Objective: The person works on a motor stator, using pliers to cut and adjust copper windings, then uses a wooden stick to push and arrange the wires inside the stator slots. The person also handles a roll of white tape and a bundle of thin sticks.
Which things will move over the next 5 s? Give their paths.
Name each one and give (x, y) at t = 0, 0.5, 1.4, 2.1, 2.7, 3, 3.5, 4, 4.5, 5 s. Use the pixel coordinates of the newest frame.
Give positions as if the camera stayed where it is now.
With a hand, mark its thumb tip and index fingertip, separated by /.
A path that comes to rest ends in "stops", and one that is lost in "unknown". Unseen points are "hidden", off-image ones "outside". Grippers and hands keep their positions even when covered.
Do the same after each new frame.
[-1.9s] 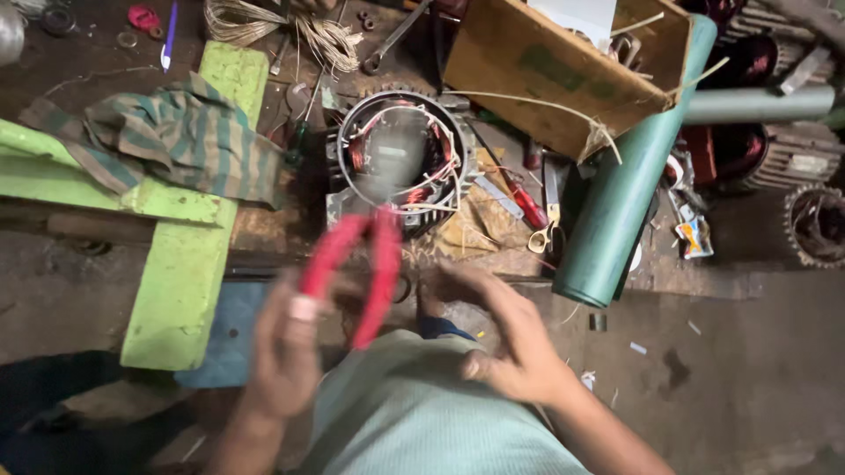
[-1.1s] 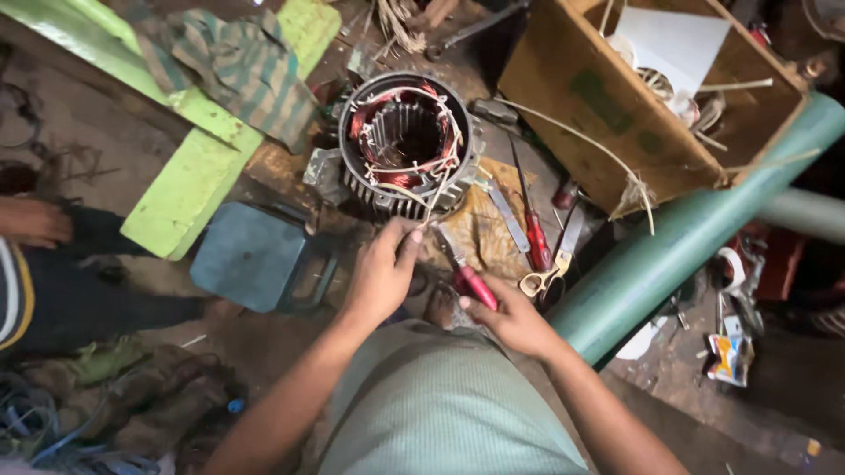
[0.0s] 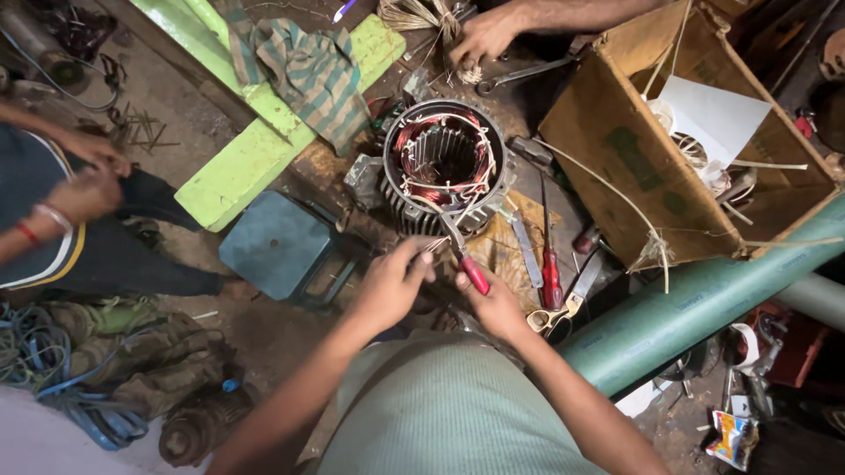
red-handled pliers: (466, 260) (471, 257) (489, 333) (477, 301) (464, 318) (481, 293) (482, 313) (478, 299) (485, 290) (469, 310)
left hand: (429, 254)/(434, 242) (432, 304)/(432, 304) (488, 238)/(479, 223) (495, 242)/(478, 228) (496, 240)/(483, 229) (498, 249)/(486, 234) (497, 241)/(486, 234) stops
right hand: (454, 275)/(457, 261) (465, 273)/(474, 259) (475, 356)/(493, 358) (451, 329)/(470, 327) (442, 331)/(469, 308) (470, 326)/(501, 305) (467, 333)/(487, 338) (469, 321)/(489, 328) (477, 323)/(504, 306) (458, 330)/(483, 340)

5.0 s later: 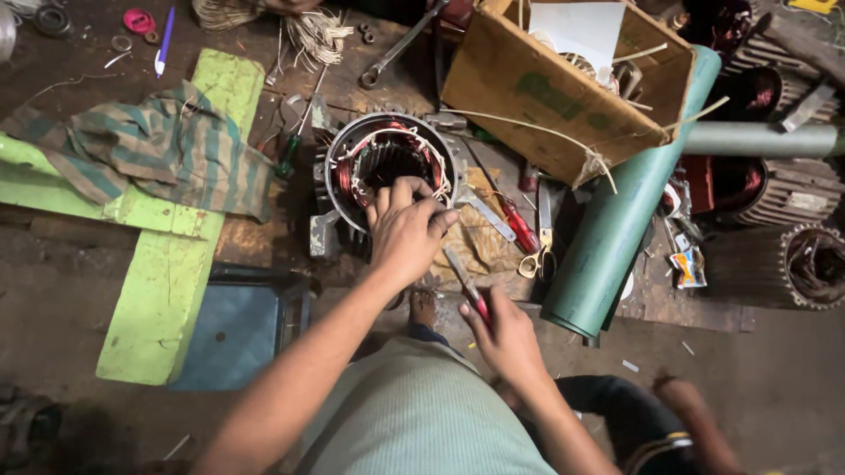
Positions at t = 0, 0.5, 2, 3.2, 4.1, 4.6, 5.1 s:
red-handled pliers: (470, 290) (464, 331) (512, 246) stops
left hand: (456, 218)/(438, 216) (451, 210)/(436, 211) (430, 229)/(420, 219) (421, 233)/(412, 233) (413, 239)/(407, 232) (412, 234)/(409, 226) (420, 235)/(416, 225)
right hand: (465, 311)/(489, 306) (458, 325)/(458, 322) (436, 218)/(427, 208) (439, 218)/(433, 212) (433, 230)/(427, 220) (449, 215)/(444, 207) (448, 217)/(445, 207)

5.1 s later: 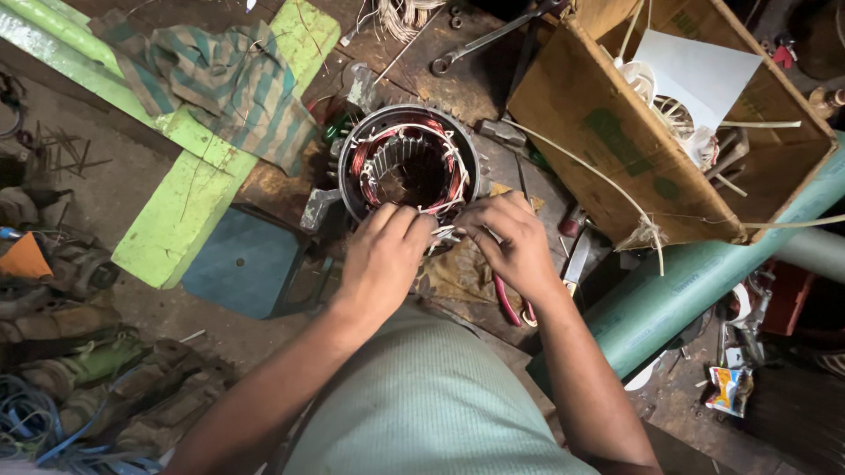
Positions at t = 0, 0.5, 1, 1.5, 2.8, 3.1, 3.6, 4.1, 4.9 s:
motor stator with copper windings: (408, 169) (408, 169) (408, 169) (408, 169) (417, 177) (412, 178) (413, 180) (413, 180) (423, 203)
left hand: (427, 240)/(428, 229) (435, 238)/(432, 225) (442, 236)/(438, 219) (441, 233)/(441, 215) (375, 216)/(398, 217) (373, 222)/(398, 215) (361, 261)/(359, 240) (355, 195)/(327, 168) (357, 136)/(362, 142)
right hand: (466, 232)/(465, 221) (469, 226)/(470, 213) (464, 227)/(456, 206) (464, 218)/(461, 202) (468, 219)/(448, 200) (490, 222)/(494, 194) (495, 258)/(503, 239) (540, 221)/(528, 176) (492, 209)/(500, 178)

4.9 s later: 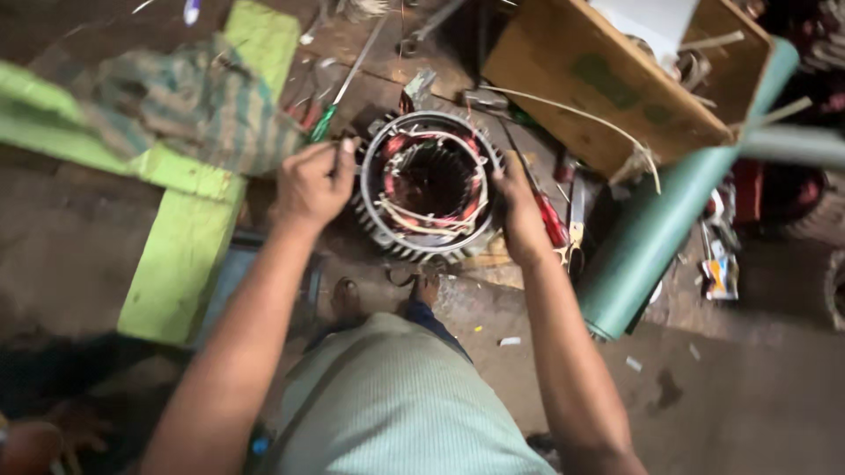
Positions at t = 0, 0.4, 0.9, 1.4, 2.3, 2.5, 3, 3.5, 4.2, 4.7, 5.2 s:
red-handled pliers: (540, 230) (540, 230) (540, 230) (540, 230) (540, 230) (541, 234) (545, 188) (552, 200) stops
motor stator with copper windings: (428, 185) (410, 162) (413, 152) (414, 153) (407, 174) stops
left hand: (355, 133)/(357, 139) (411, 36)/(397, 49) (466, 205)/(439, 162) (481, 181)/(456, 135) (438, 234)/(432, 209) (402, 201)/(400, 195) (388, 204)/(406, 199) (420, 246)/(425, 222) (434, 233)/(443, 216) (419, 236)/(427, 227) outside
right hand: (492, 174)/(486, 145) (456, 231)/(487, 193) (500, 225)/(495, 196) (491, 48)/(465, 58) (484, 210)/(482, 170) (494, 207)/(508, 176) (535, 199)/(527, 170) (483, 162)/(471, 148) (679, 202)/(654, 201) (834, 222)/(777, 216) (505, 215)/(502, 188)

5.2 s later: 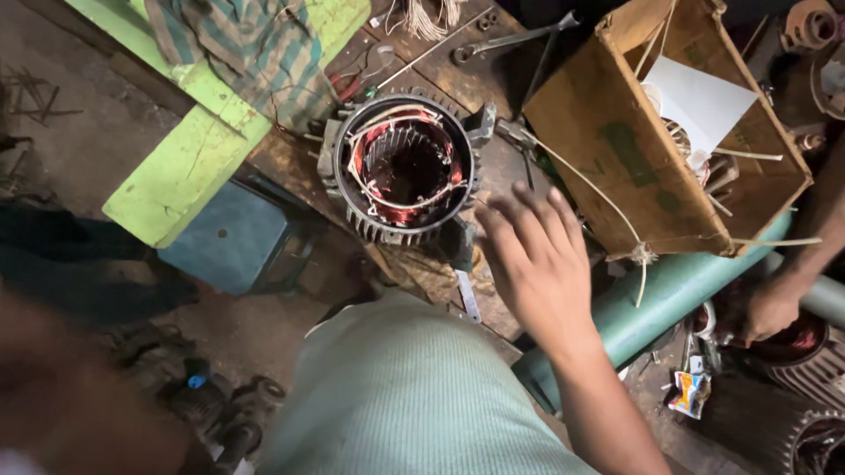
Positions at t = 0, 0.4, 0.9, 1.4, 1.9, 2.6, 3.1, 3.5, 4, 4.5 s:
brass-handled scissors: (560, 293) (560, 293) (560, 293) (560, 293) (560, 293) hidden hidden (573, 293) (550, 300) (633, 319)
long white insulation sleeve: (605, 197) (605, 197) (605, 197) (605, 197) (594, 191) (591, 267) (590, 281) (578, 236) (621, 234) (646, 213)
short copper wire piece: hidden (484, 219) (465, 216) (451, 233) (425, 281) (412, 253) hidden hidden hidden hidden
left hand: (77, 366)/(69, 346) (396, 247)/(413, 221) (442, 220)/(436, 214) (423, 247)/(411, 234) (393, 267)/(377, 252) (412, 273)/(412, 262) (477, 260)/(484, 241) (467, 253)/(465, 244) (505, 244)/(502, 239) (527, 207)/(519, 198)
right hand: (485, 241)/(489, 213) (487, 231)/(489, 220) (456, 231)/(460, 222) (463, 240)/(466, 230) (557, 178)/(557, 154) (509, 227)/(511, 214) (498, 273)/(504, 257) (512, 314)/(528, 297) (527, 295)/(559, 284) (582, 360)/(580, 345)

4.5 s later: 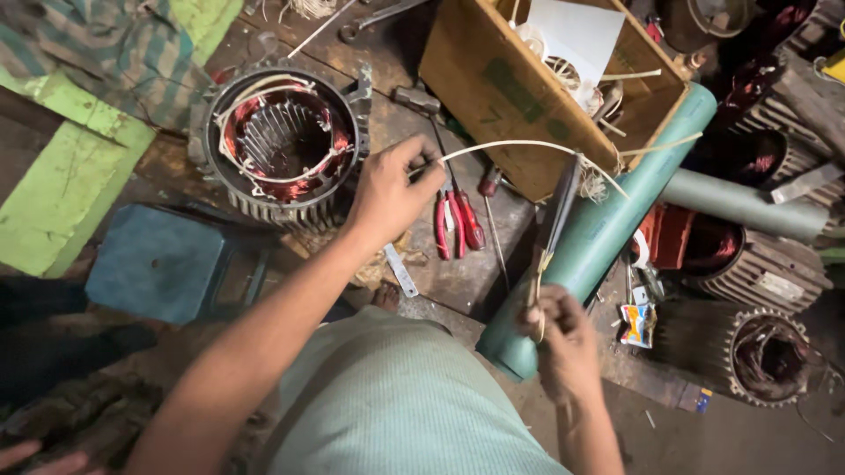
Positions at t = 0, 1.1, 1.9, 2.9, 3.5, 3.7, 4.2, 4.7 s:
brass-handled scissors: (547, 253) (506, 212) (456, 217) stops
long white insulation sleeve: (535, 144) (516, 166) stops
short white sleeve piece: hidden hidden (601, 273) (446, 271) (490, 226) (484, 228) (468, 246) (503, 222)
short copper wire piece: hidden hidden hidden (414, 268) (425, 281) (424, 281) (416, 288) (438, 247)
left hand: (439, 169)/(431, 162) (453, 291)/(465, 292) (377, 173)/(379, 164) (403, 303)/(405, 275) (408, 308)/(416, 282) (408, 310)/(413, 282) (417, 303)/(393, 274) (419, 256)/(416, 236)
right hand: (530, 313)/(529, 301) (526, 219)/(531, 206) (610, 273)/(581, 267) (450, 262)/(432, 250) (470, 251)/(462, 232) (461, 252)/(456, 239) (438, 286)/(437, 267) (466, 244)/(475, 234)

